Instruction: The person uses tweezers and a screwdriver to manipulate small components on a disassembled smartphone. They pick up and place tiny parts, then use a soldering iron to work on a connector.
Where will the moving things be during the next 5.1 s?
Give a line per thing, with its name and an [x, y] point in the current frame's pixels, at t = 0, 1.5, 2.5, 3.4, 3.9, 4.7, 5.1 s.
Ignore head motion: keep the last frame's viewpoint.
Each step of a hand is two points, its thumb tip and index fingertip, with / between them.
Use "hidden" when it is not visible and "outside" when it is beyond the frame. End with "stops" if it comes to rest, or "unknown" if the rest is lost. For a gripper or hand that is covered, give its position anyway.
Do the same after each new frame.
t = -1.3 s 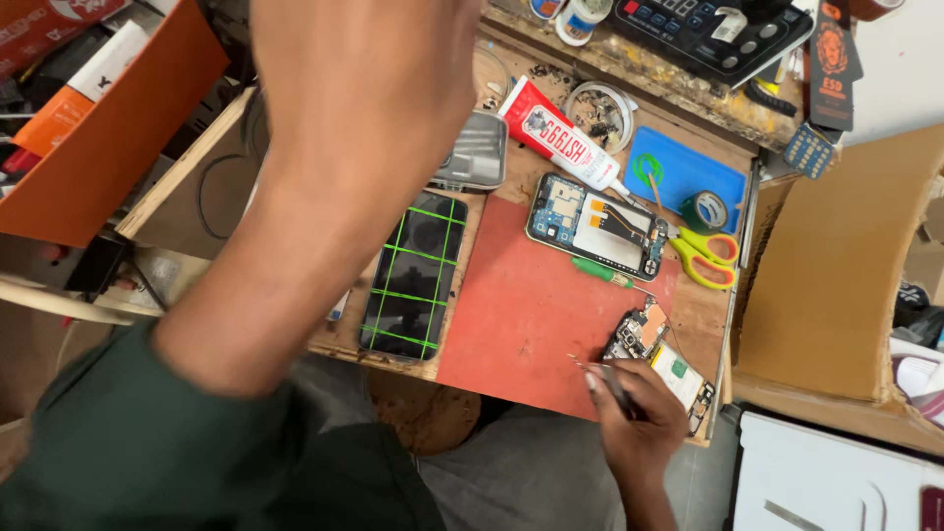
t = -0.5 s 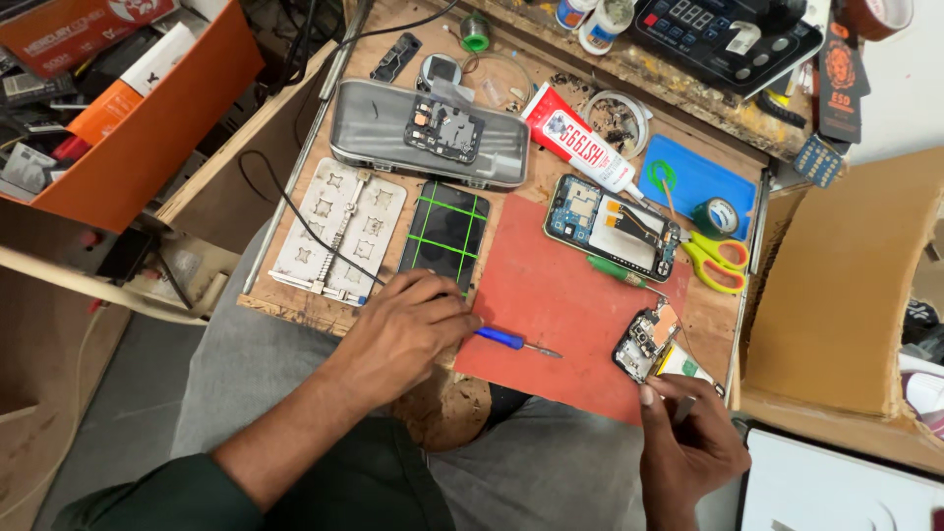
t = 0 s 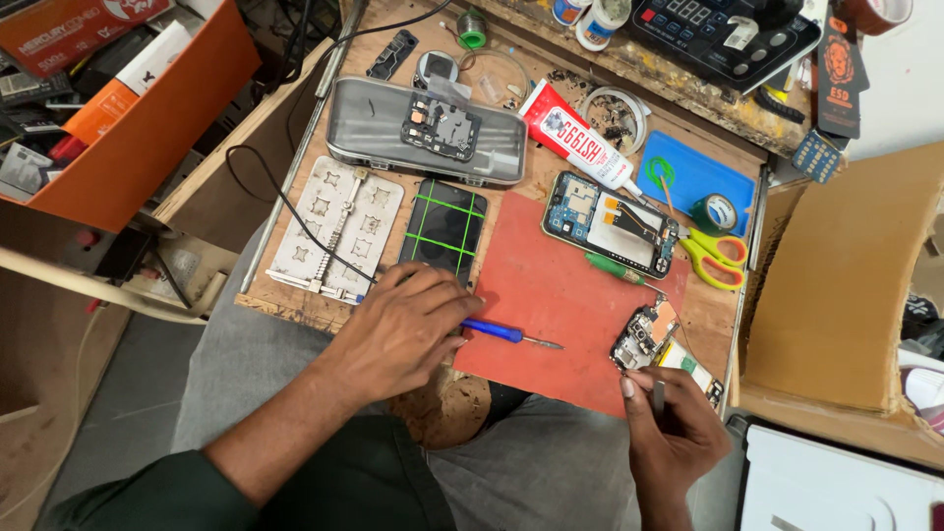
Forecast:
blue soldering iron: [490, 329] [439, 313] stops
metal tweezers: [658, 398] [689, 407] [638, 413] [638, 398] [608, 420] [609, 413] [606, 410]
left hand: [465, 343]/[477, 305] [544, 314]/[544, 292] [557, 321]/[552, 295] [557, 325]/[557, 292] [556, 324]/[551, 298] stops
right hand: [632, 380]/[638, 375] [672, 392]/[651, 382] [614, 394]/[614, 387] [614, 383]/[605, 367] [580, 387]/[598, 382] stops

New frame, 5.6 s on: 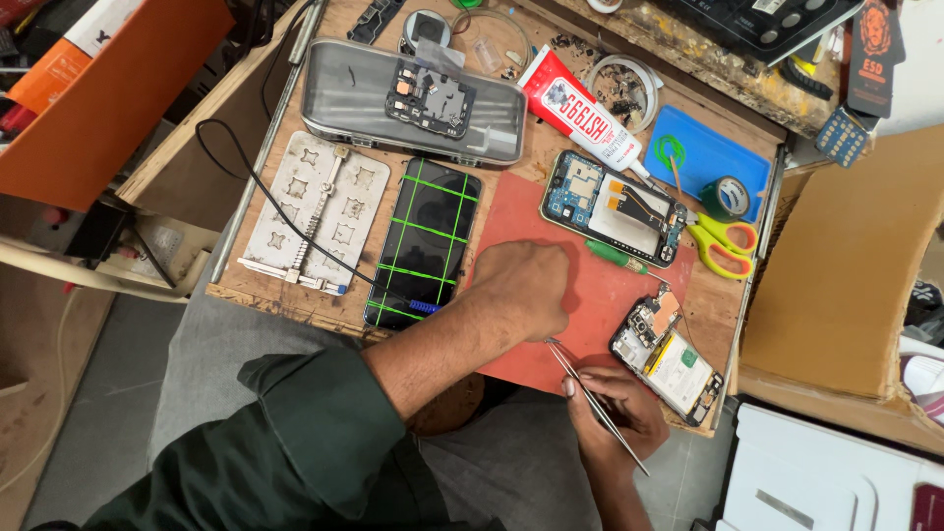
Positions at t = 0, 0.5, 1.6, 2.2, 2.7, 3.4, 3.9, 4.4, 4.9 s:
metal tweezers: [597, 407] [596, 409] [598, 407] [598, 405] [598, 405] [600, 406] [600, 405] [612, 399] [613, 395]
right hand: [574, 381]/[587, 380] [571, 381]/[585, 380] [572, 381]/[586, 379] [572, 380]/[586, 378] [573, 380]/[585, 377] [573, 378]/[585, 375] [574, 379]/[586, 376] [588, 374]/[596, 373] [590, 368]/[601, 365]

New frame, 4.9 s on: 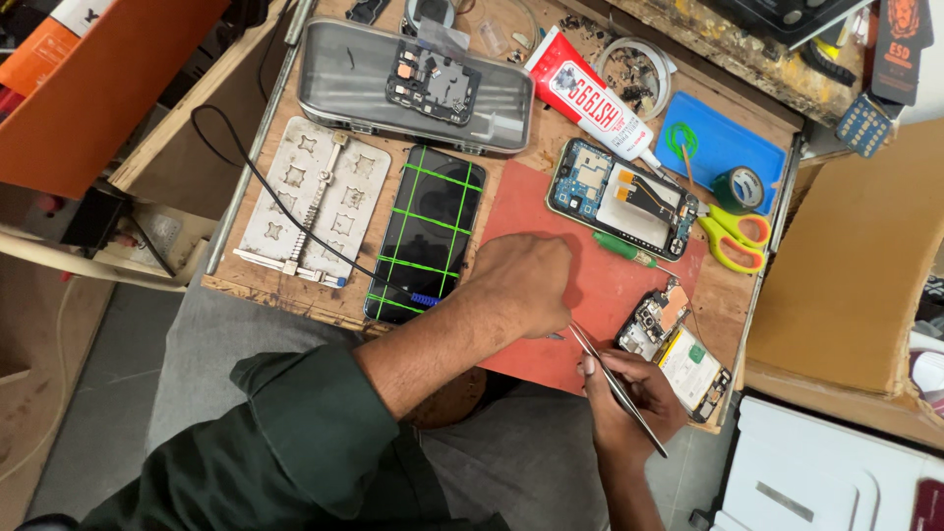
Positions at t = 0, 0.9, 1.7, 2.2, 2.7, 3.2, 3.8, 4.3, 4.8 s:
metal tweezers: [618, 389] [623, 392] [629, 397] [627, 400] [625, 397] [625, 396] [624, 397] [625, 397] [703, 434]
tiny black flex cable: hidden hidden hidden hidden [550, 307] [560, 308] [585, 319] [594, 327] [626, 393]
left hand: [554, 320]/[547, 278] [550, 308]/[545, 279] outside/[600, 529] [572, 347]/[557, 368] [534, 285]/[521, 317] [542, 288]/[530, 324] [565, 303]/[560, 323] [572, 309]/[567, 331] [607, 384]/[596, 389]
right hand: [594, 362]/[606, 359] [598, 363]/[608, 361] [602, 367]/[615, 367] [601, 369]/[612, 367] [599, 368]/[609, 366] [600, 369]/[610, 366] [601, 369]/[610, 366] [600, 370]/[611, 366] [642, 433]/[674, 401]

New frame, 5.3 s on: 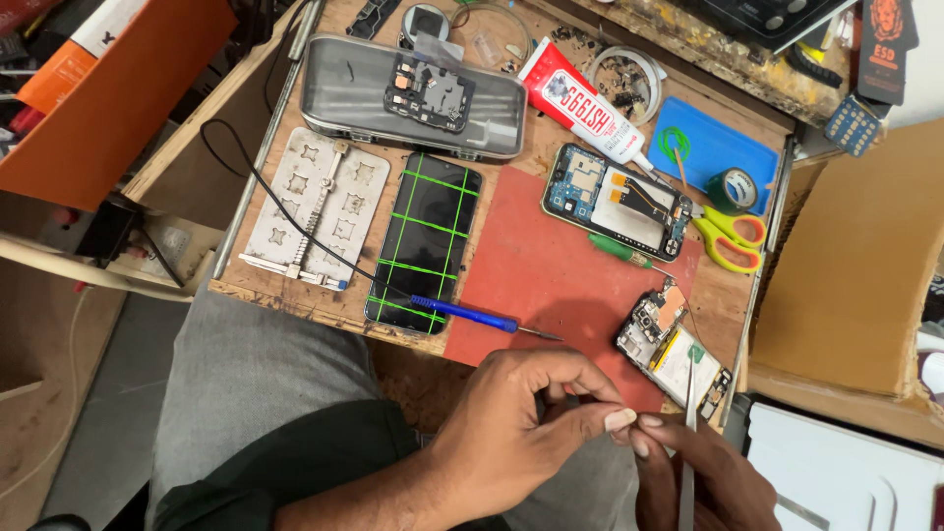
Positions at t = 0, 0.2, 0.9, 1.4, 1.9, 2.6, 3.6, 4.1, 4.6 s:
metal tweezers: [689, 440] [703, 448] [692, 458] [690, 458] [682, 455] [681, 445] [738, 380] hidden hidden
tiny black flex cable: [636, 422] [635, 422] [631, 421] [628, 427] [624, 420] [621, 417] [589, 396] [552, 386] [518, 363]
left hand: [622, 413]/[615, 419] [632, 434]/[621, 430] [622, 440]/[617, 441] [623, 433]/[614, 446] [618, 428]/[611, 441] [615, 422]/[608, 436] [591, 405]/[578, 413] [549, 392]/[537, 396] [516, 376]/[510, 378]
right hand: [644, 429]/[655, 420] [655, 434]/[669, 432] [643, 442]/[661, 430] [629, 443]/[654, 430] [627, 439]/[647, 428] [624, 433]/[650, 425] [744, 371]/[741, 353] outside outside

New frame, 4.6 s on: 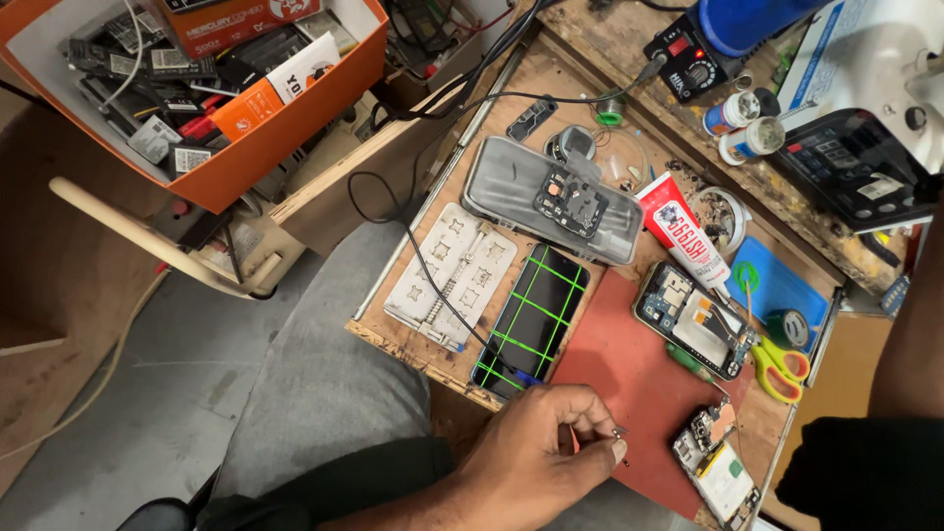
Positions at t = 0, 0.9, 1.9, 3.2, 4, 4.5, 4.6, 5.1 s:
tiny black flex cable: [619, 442] [616, 430] [664, 482] [678, 523] [675, 519] stops
left hand: [618, 454]/[608, 454] [612, 445]/[603, 444] [648, 479]/[642, 503] [656, 517]/outside [654, 513]/outside [649, 510]/outside [650, 510]/outside [651, 516]/outside
right hand: [793, 51]/[790, 62] [761, 68]/[762, 70] outside outside outside outside outside outside

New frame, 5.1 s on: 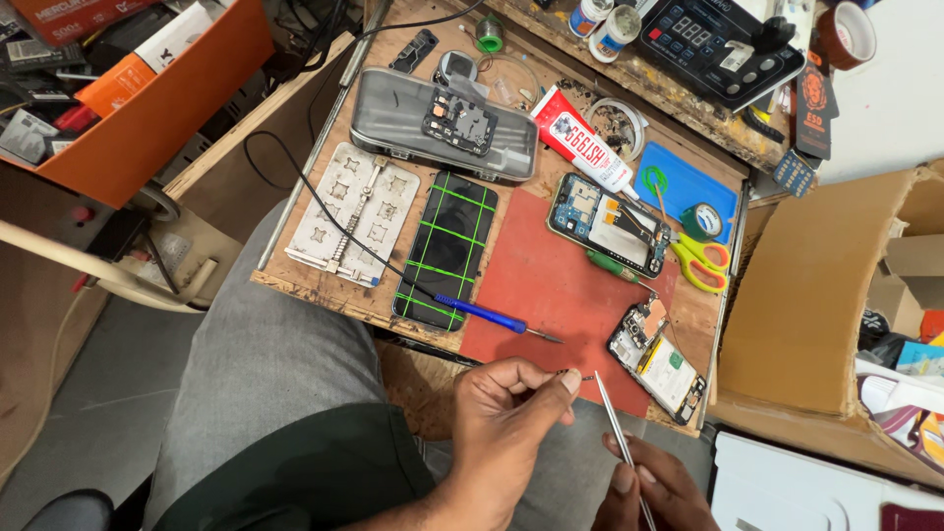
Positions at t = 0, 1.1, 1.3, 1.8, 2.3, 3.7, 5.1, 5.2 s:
metal tweezers: [624, 445] [493, 376] [503, 387] [489, 388] [497, 388] [485, 420] [604, 404] [604, 404]
tiny black flex cable: [586, 379] hidden hidden hidden hidden hidden [554, 392] [556, 396]
left hand: [570, 381]/[564, 404] [452, 304]/[443, 319] [454, 305]/[443, 318] [477, 314]/[465, 329] [492, 320]/[481, 335] [503, 331]/[491, 325] [549, 387]/[541, 389] [548, 384]/[536, 391]
right hand: [625, 468]/[643, 466] [511, 412]/[506, 386] [525, 416]/[509, 383] [499, 406]/[499, 387] [500, 400]/[496, 383] [494, 458]/[500, 383] [554, 415]/[573, 387] [554, 417]/[574, 388]

